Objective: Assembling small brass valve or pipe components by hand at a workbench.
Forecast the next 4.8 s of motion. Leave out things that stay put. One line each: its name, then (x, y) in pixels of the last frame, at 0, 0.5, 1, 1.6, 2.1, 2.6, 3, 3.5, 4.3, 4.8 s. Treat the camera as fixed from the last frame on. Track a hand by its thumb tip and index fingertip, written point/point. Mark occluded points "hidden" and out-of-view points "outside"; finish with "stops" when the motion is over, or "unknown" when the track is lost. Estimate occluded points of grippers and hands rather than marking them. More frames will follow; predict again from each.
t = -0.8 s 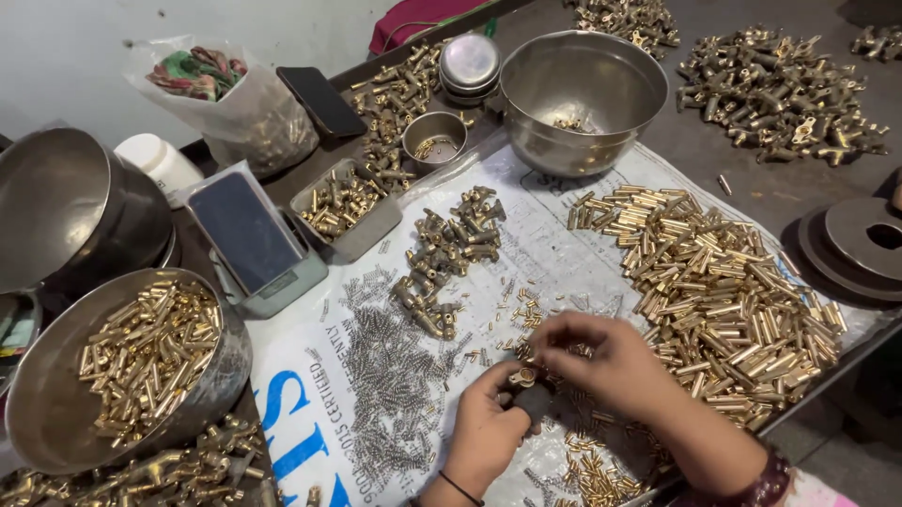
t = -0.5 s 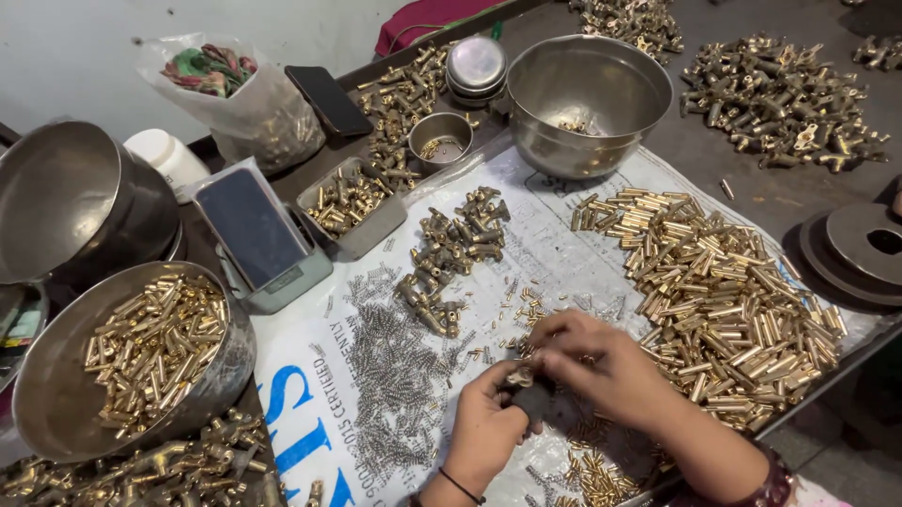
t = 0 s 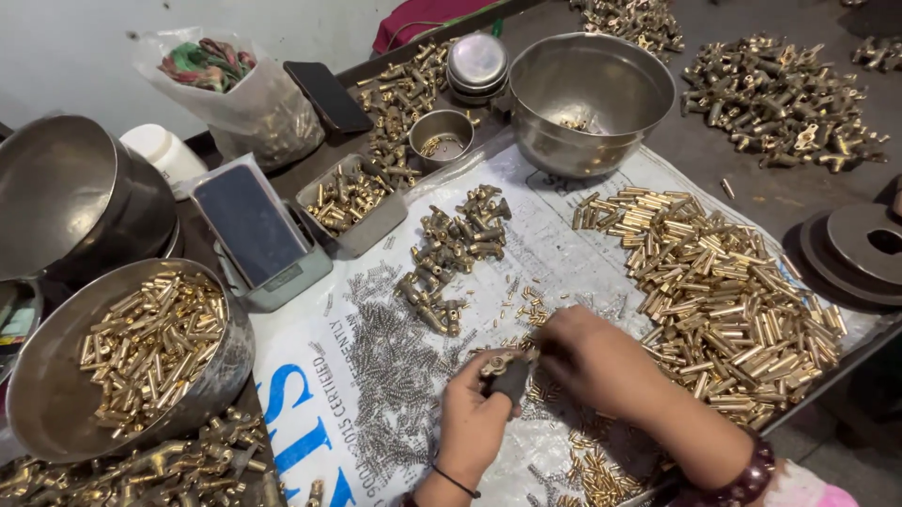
brass valve body: (499, 366) (514, 378) (507, 376) (504, 377) (489, 371) (491, 380) (493, 380) (471, 367) (437, 348) hidden
left hand: (510, 392)/(519, 354) (534, 400)/(535, 378) (520, 383)/(533, 388) (495, 346)/(519, 391) (475, 339)/(501, 371) (480, 347)/(498, 370) (487, 353)/(513, 378) (515, 380)/(530, 390) (533, 383)/(537, 355) (445, 354)/(416, 344)
right hand: (547, 362)/(542, 342) (530, 356)/(525, 352) (524, 377)/(520, 366) (508, 327)/(505, 315) (509, 345)/(507, 333) (506, 376)/(507, 363) (518, 378)/(513, 362) (474, 308)/(471, 295) (524, 288)/(524, 275) (549, 353)/(536, 330)

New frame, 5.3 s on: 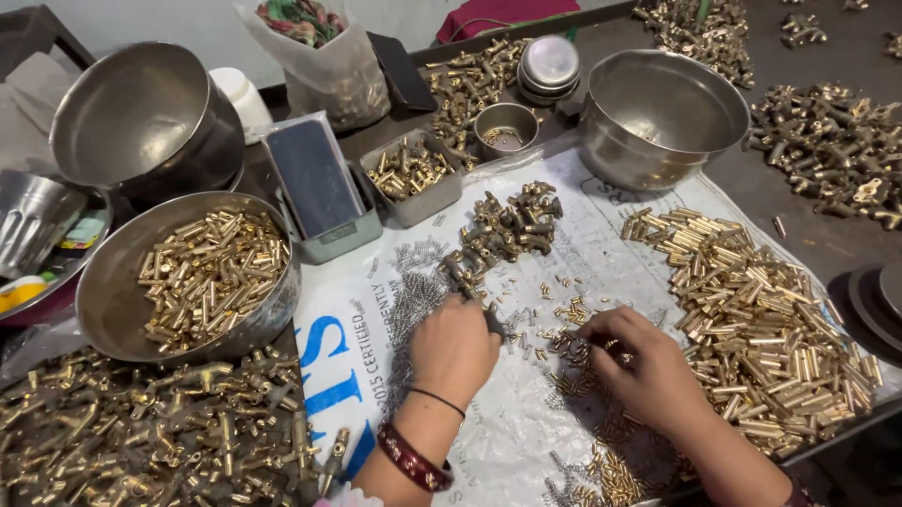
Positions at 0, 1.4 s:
left hand: (487, 335)/(474, 325) (560, 394)/(577, 357)

